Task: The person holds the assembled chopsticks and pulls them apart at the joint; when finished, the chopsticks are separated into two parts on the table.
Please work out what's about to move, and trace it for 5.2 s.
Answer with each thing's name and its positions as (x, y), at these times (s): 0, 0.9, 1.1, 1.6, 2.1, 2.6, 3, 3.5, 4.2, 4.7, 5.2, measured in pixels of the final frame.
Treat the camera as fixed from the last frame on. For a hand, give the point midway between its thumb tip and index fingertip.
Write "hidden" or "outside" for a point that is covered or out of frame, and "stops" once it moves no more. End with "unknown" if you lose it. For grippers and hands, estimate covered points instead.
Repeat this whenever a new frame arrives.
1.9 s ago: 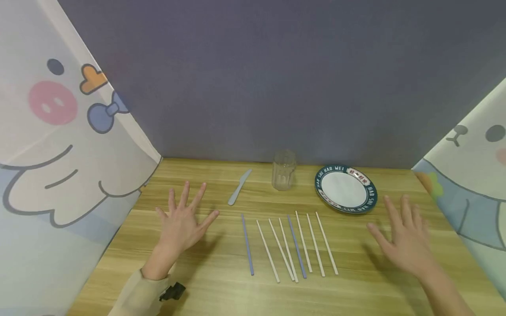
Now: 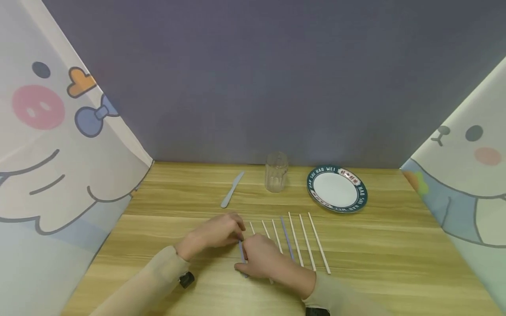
blue chopstick half: (240, 244) (249, 217) (252, 217) (250, 215) (234, 212) (234, 215) (233, 218) (233, 222) (215, 224) stops
blue chopstick half: (243, 258) (267, 217) (270, 217) (285, 214) (329, 211) (343, 219) (343, 224) (345, 225) (348, 226) (353, 227) (353, 227)
white chopstick half: (253, 229) (253, 229) (253, 229) (253, 229) (253, 229) (253, 229) (253, 229) (253, 229) (253, 229) (253, 229) (256, 241)
left hand: (239, 245) (257, 224) (261, 223) (256, 221) (236, 217) (233, 218) (231, 222) (231, 226) (240, 227) (259, 238) (258, 248)
right hand: (242, 273) (265, 226) (269, 226) (283, 221) (329, 216) (343, 224) (344, 229) (345, 230) (315, 219) (276, 245) (261, 267)

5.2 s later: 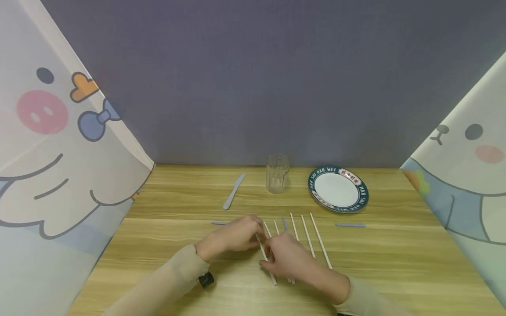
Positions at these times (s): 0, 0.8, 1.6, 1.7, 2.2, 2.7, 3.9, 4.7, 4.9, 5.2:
white chopstick half: (259, 241) (266, 232) (270, 217) (270, 217) (273, 219) (273, 222) (275, 219) (277, 216) stops
white chopstick half: (270, 270) (278, 238) (281, 217) (282, 217) (282, 219) (283, 222) (286, 219) (287, 216) stops
left hand: (261, 249) (263, 236) (275, 226) (275, 226) (275, 228) (276, 230) (279, 228) (281, 222) stops
right hand: (264, 268) (278, 247) (283, 228) (284, 228) (288, 230) (291, 232) (294, 230) (288, 226) (290, 225) (296, 227)

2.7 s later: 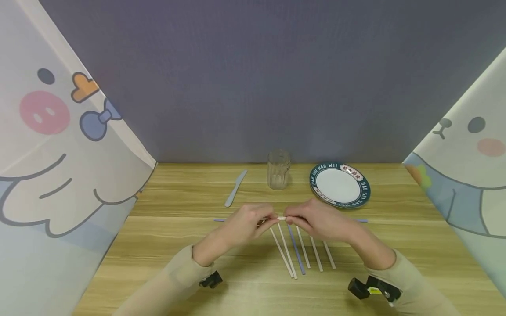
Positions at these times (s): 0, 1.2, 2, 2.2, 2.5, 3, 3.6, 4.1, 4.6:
white chopstick half: (274, 219) (277, 216) (278, 213) (279, 212) (282, 213) (259, 216) (238, 219) (243, 229) (240, 231)
white chopstick half: (285, 219) (287, 216) (288, 213) (288, 211) (290, 212) (300, 202) (345, 211) (346, 226) (347, 226)
right hand: (292, 228) (295, 227) (290, 223) (291, 222) (298, 224) (309, 214) (350, 217) (348, 231) (347, 232)

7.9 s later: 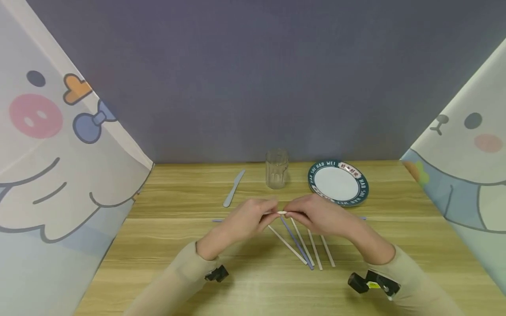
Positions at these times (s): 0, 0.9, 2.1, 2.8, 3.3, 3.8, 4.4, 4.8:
white chopstick half: (277, 212) (278, 210) (281, 211) (283, 205) (283, 206) (274, 205) (237, 219) (237, 238)
white chopstick half: (286, 212) (286, 210) (288, 211) (288, 206) (288, 206) (296, 199) (340, 202) (342, 225)
left hand: (276, 221) (276, 220) (277, 220) (282, 214) (282, 217) (270, 215) (238, 226) (238, 243)
right hand: (286, 221) (286, 219) (292, 222) (293, 217) (294, 217) (306, 210) (345, 209) (348, 230)

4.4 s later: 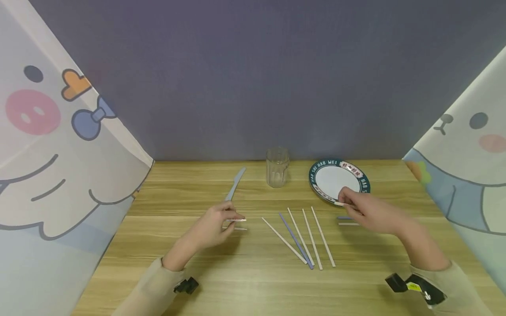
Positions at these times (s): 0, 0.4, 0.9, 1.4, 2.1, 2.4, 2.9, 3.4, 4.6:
white chopstick half: (236, 220) (233, 243) (233, 247) (228, 240) stops
white chopstick half: (342, 205) (340, 231) (341, 238) (355, 237) stops
white chopstick half: (274, 229) (274, 229) (274, 229) (274, 229) (274, 229) (276, 233) (277, 238) (280, 215) (256, 207)
white chopstick half: (296, 252) (296, 252) (296, 252) (296, 252) (296, 252) (295, 253) (286, 247) (286, 216) (335, 191)
left hand: (237, 225) (238, 242) (236, 245) (243, 239) (273, 236) (278, 241) (274, 241) (283, 222) (258, 211)
right hand: (346, 210) (349, 230) (347, 237) (344, 235) (300, 239) (290, 250) (289, 253) (286, 223) (335, 204)

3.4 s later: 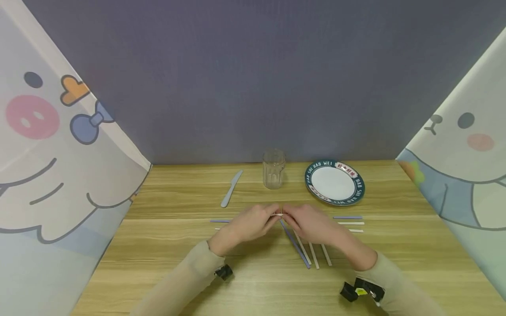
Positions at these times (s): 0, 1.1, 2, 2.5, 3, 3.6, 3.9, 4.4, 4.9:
white chopstick half: (276, 214) (252, 206) (235, 228) (237, 242) (237, 243) (237, 235) (225, 230) stops
white chopstick half: (282, 215) (328, 189) (343, 222) (339, 231) (339, 233) (339, 230) (346, 230) stops
left hand: (280, 222) (255, 211) (237, 235) (238, 252) (235, 252) (235, 246) (239, 246) (268, 233) (285, 228)
right hand: (282, 222) (330, 203) (347, 230) (346, 240) (345, 242) (345, 240) (342, 240) (320, 239) (300, 246)

